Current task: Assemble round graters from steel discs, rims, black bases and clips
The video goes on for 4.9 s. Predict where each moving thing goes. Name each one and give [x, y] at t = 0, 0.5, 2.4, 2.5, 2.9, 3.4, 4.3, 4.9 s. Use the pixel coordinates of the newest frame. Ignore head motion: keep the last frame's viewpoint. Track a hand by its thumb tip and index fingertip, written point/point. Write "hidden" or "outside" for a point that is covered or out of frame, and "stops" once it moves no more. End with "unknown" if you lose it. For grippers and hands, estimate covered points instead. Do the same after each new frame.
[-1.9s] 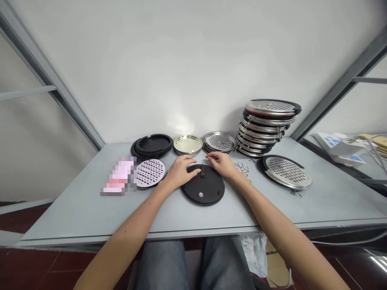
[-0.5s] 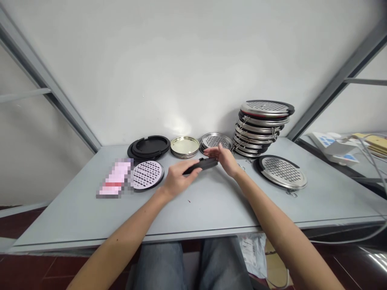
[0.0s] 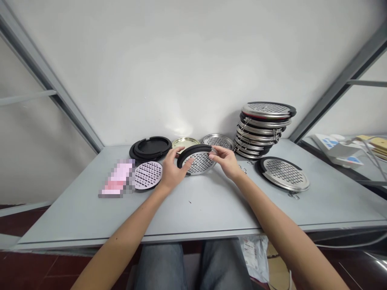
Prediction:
round steel grater with black base: [197, 160] [198, 162] [288, 168] stops
left hand: [191, 158]/[186, 149] [191, 159]/[188, 153] [192, 166]/[197, 167] [193, 167]/[197, 167] [193, 167]/[197, 165] [188, 167]/[195, 162] [189, 167]/[191, 165] [190, 169]/[194, 169]
right hand: [209, 156]/[208, 147] [212, 154]/[209, 146] [293, 160]/[297, 162] [293, 160]/[296, 161] [291, 161]/[293, 162] [322, 151]/[318, 149] [201, 159]/[196, 154] [196, 165]/[194, 163]

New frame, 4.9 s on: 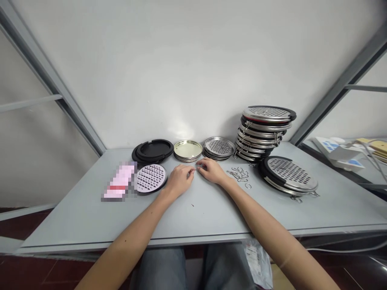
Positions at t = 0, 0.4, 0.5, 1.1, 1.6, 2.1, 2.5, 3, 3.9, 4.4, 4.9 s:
gold-toned rimmed metal plate: [188, 148] [188, 148] [188, 148] [188, 148] [188, 148] [188, 148] [190, 153] [192, 153] [203, 150] [210, 178] [201, 177]
left hand: [192, 172]/[196, 172] [194, 172]/[197, 172] [194, 172]/[197, 172] [194, 172]/[197, 171] [193, 172]/[196, 172] [193, 172]/[196, 172] [192, 171]/[194, 165] [190, 168]/[190, 159] [194, 175]/[192, 162] [193, 168]/[196, 162] [201, 179]/[197, 165]
right hand: [198, 168]/[196, 166] [198, 168]/[196, 165] [198, 168]/[196, 165] [198, 167]/[195, 166] [199, 166]/[197, 156] [200, 164]/[193, 153] [197, 164]/[194, 161] [198, 161]/[194, 160] [220, 146]/[219, 149] [217, 158]/[219, 164] [208, 167]/[205, 165]

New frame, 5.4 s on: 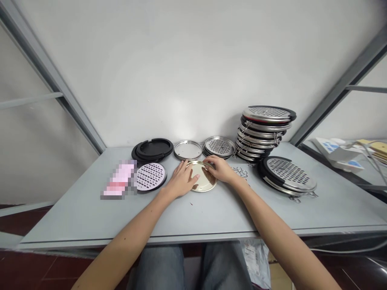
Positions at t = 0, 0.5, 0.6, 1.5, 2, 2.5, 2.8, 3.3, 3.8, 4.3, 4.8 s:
left hand: [198, 176]/[194, 165] [198, 176]/[194, 166] [198, 176]/[194, 166] [196, 176]/[193, 167] [196, 175]/[194, 170] stops

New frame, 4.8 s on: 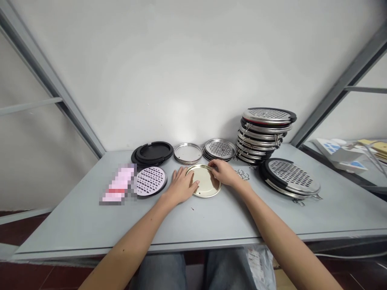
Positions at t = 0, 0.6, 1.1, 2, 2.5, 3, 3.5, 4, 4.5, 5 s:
pale pink perforated disc: [149, 180] [149, 180] [149, 180] [150, 178] [183, 179] [197, 176] [197, 177] [202, 175] [204, 167] [201, 174]
left hand: [198, 182]/[196, 175] [198, 182]/[196, 173] [179, 173]/[173, 162] [162, 179]/[143, 170] [191, 190]/[180, 161] [206, 189]/[200, 161] [204, 192]/[200, 163] [205, 202]/[202, 161] [196, 207]/[194, 160] [196, 203]/[192, 160]
right hand: [212, 169]/[208, 168] [213, 168]/[208, 167] [211, 168]/[208, 167] [210, 168]/[207, 167] [211, 169]/[204, 168] [210, 163]/[204, 163] [206, 164]/[203, 164] [210, 163]/[208, 159] [215, 158]/[215, 154] [210, 163]/[210, 159]

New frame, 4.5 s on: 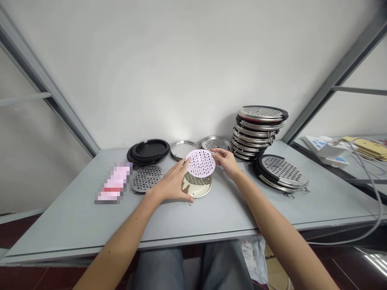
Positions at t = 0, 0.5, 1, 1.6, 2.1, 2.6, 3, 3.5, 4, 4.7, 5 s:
pale pink perforated disc: [200, 164] [198, 171] [196, 174] [196, 175] [202, 162] [204, 156] [201, 159] [193, 168] [192, 171] [192, 174] [192, 175]
left hand: [193, 203]/[190, 157] [192, 199]/[188, 157] [193, 198]/[190, 159] [193, 198]/[191, 161] [194, 196]/[186, 156] [194, 195]/[187, 157] [193, 186]/[184, 155] [192, 186]/[186, 153] [193, 185]/[186, 154] [195, 189]/[187, 159] [196, 190]/[188, 159]
right hand: [211, 155]/[211, 151] [207, 160]/[206, 156] [204, 163]/[203, 161] [203, 164]/[202, 162] [213, 153]/[211, 151] [217, 150]/[215, 147] [212, 153]/[212, 150] [203, 160]/[202, 157] [203, 162]/[201, 161] stops

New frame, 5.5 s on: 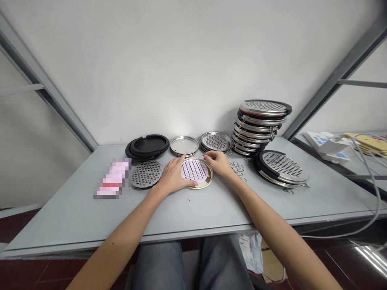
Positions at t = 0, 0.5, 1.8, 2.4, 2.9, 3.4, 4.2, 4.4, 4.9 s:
left hand: [196, 183]/[187, 155] [192, 180]/[190, 160] [195, 191]/[191, 157] [192, 173]/[188, 162] [190, 174]/[185, 164] [191, 175]/[185, 165] [180, 171]/[185, 165] stops
right hand: [205, 156]/[203, 157] [204, 157]/[202, 158] [204, 159]/[201, 160] [207, 156]/[203, 156] [205, 161]/[201, 160] [203, 160]/[200, 160] [196, 167]/[193, 167] stops

